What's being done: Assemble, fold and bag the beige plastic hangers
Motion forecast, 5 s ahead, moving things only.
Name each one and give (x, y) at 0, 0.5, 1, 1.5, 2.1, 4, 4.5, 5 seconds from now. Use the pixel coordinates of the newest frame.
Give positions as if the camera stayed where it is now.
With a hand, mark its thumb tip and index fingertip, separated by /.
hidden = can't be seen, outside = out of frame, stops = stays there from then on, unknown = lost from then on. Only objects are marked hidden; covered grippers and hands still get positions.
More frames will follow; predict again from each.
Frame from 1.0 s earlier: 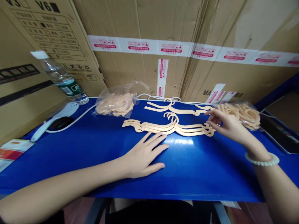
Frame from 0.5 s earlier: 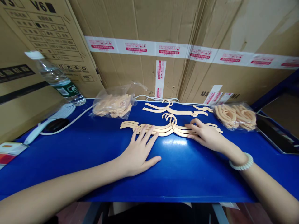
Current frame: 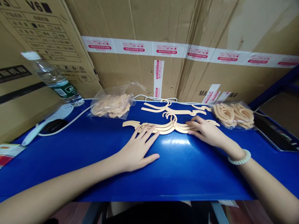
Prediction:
beige hanger end piece: hidden hidden hidden hidden hidden hidden (196, 104) (151, 136)
left hand: (158, 155)/(160, 133) (159, 160)/(168, 158) (156, 149)/(161, 152) (155, 149)/(161, 152) (154, 148)/(159, 155) (159, 159)/(159, 160) (157, 151)/(162, 150) (161, 146)/(156, 148)
right hand: (189, 131)/(185, 124) (188, 131)/(184, 127) (184, 140)/(186, 142) stops

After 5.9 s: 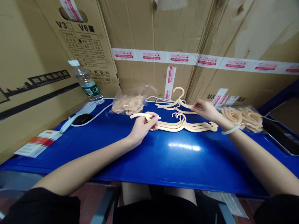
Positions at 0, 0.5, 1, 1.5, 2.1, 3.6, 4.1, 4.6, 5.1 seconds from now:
beige folding hanger: (179, 101) (194, 114) (192, 119) (189, 123) (189, 113) (184, 129) stops
beige hanger end piece: (145, 116) (146, 111) (150, 114) (148, 115) (142, 116) (149, 126) stops
left hand: (161, 118)/(158, 117) (158, 114)/(153, 116) (160, 119)/(155, 121) (157, 120)/(153, 121) (156, 118)/(150, 119) (173, 159)/(177, 145) (174, 160)/(176, 144) (174, 159)/(176, 143) (172, 152)/(172, 153)
right hand: (191, 109)/(193, 109) (203, 123)/(203, 122) (203, 126)/(203, 124) (201, 128)/(201, 126) (200, 126)/(200, 127) (199, 134)/(201, 134) (201, 132)/(201, 132) (201, 133)/(203, 133) (203, 143)/(202, 143)

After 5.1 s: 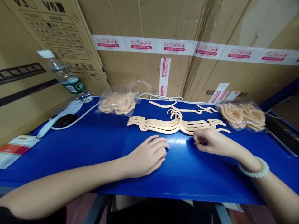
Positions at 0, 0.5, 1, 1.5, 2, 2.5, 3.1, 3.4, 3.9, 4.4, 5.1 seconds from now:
beige folding hanger: (173, 106) (173, 106) (173, 106) (173, 106) (173, 106) (173, 106) (173, 106) (173, 106) (176, 104) (184, 107) (189, 114)
beige hanger end piece: (206, 108) (206, 108) (206, 108) (206, 108) (207, 110) (199, 104) (156, 138) (152, 133) (144, 130) (132, 114) (136, 114)
left hand: (164, 157)/(165, 157) (166, 155)/(161, 157) (164, 152)/(160, 156) (164, 155)/(165, 156) (163, 156)/(168, 159) (163, 151)/(167, 151) (167, 144)/(164, 149) (163, 138)/(156, 142) (161, 134)/(158, 135) (147, 115)/(144, 117) (149, 119)/(144, 121)
right hand: (200, 145)/(199, 145) (188, 147)/(197, 149) (185, 144)/(190, 146) (209, 115)/(204, 112) (214, 110)/(213, 108) (208, 107)/(207, 108) (165, 147)/(167, 142) (188, 110)/(185, 109) (193, 109)/(192, 110) (202, 120)/(200, 117) (203, 124)/(202, 121)

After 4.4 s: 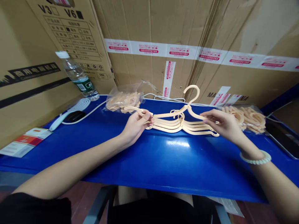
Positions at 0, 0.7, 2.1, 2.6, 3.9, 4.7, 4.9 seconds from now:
stack of beige plastic hangers: (181, 123) (181, 123) (181, 123) (181, 123) (180, 117) (178, 114) (179, 114)
beige folding hanger: (182, 128) (182, 128) (182, 128) (182, 128) (180, 120) (179, 117) (179, 118)
beige folding hanger: (188, 107) (192, 114) (187, 115) (187, 105) (180, 123) (179, 119) (179, 119)
beige hanger end piece: (139, 111) (143, 111) (141, 112) (138, 114) (147, 118) (147, 114) (147, 115)
left hand: (154, 113)/(150, 115) (154, 117)/(150, 119) (153, 118)/(145, 119) (154, 117)/(148, 118) (165, 147)/(169, 134) (161, 138)/(164, 126) (161, 138)/(164, 127)
right hand: (203, 120)/(201, 117) (204, 123)/(204, 121) (202, 126)/(201, 123) (203, 125)/(203, 121) (201, 128)/(201, 128) (202, 123)/(198, 123) (203, 123)/(199, 123)

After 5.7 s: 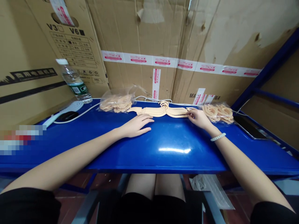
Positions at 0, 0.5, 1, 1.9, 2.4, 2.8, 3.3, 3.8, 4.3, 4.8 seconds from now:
beige folding hanger: (166, 114) (166, 114) (166, 114) (166, 114) (166, 114) (166, 114) (166, 114) (167, 114) (168, 108) (173, 101)
left hand: (151, 129)/(154, 122) (151, 128)/(154, 124) (150, 127)/(155, 127) (147, 126)/(154, 127) (148, 127)/(153, 126) (148, 127)/(154, 126) (148, 128)/(154, 128) (152, 130)/(157, 129) (151, 124)/(153, 122) (147, 117)/(144, 108)
right hand: (188, 116)/(185, 116) (187, 115)/(184, 116) (183, 120)/(180, 120) (181, 122)/(179, 122) (183, 122)/(180, 121) (185, 120)/(182, 116) (186, 121)/(181, 118) (185, 120)/(182, 119) (185, 119)/(186, 120) (188, 114)/(187, 112)

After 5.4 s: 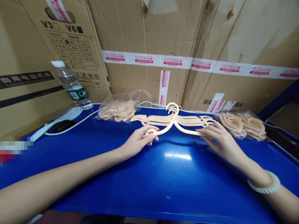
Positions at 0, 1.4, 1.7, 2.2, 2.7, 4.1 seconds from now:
beige folding hanger: (174, 121) (172, 164) (170, 166) (175, 161) (180, 165) (169, 160)
beige hanger end piece: (150, 132) (159, 134) (161, 135) (176, 131) (175, 133) (167, 136)
left hand: (157, 134)/(159, 130) (160, 137)/(158, 126) (162, 140)/(158, 140) (164, 155)/(175, 141) (164, 155)/(177, 141) (160, 145)/(161, 148)
right hand: (201, 135)/(196, 133) (190, 143)/(193, 139) (186, 161)/(175, 152) (186, 154)/(176, 143) (186, 157)/(178, 148) (185, 164)/(174, 151)

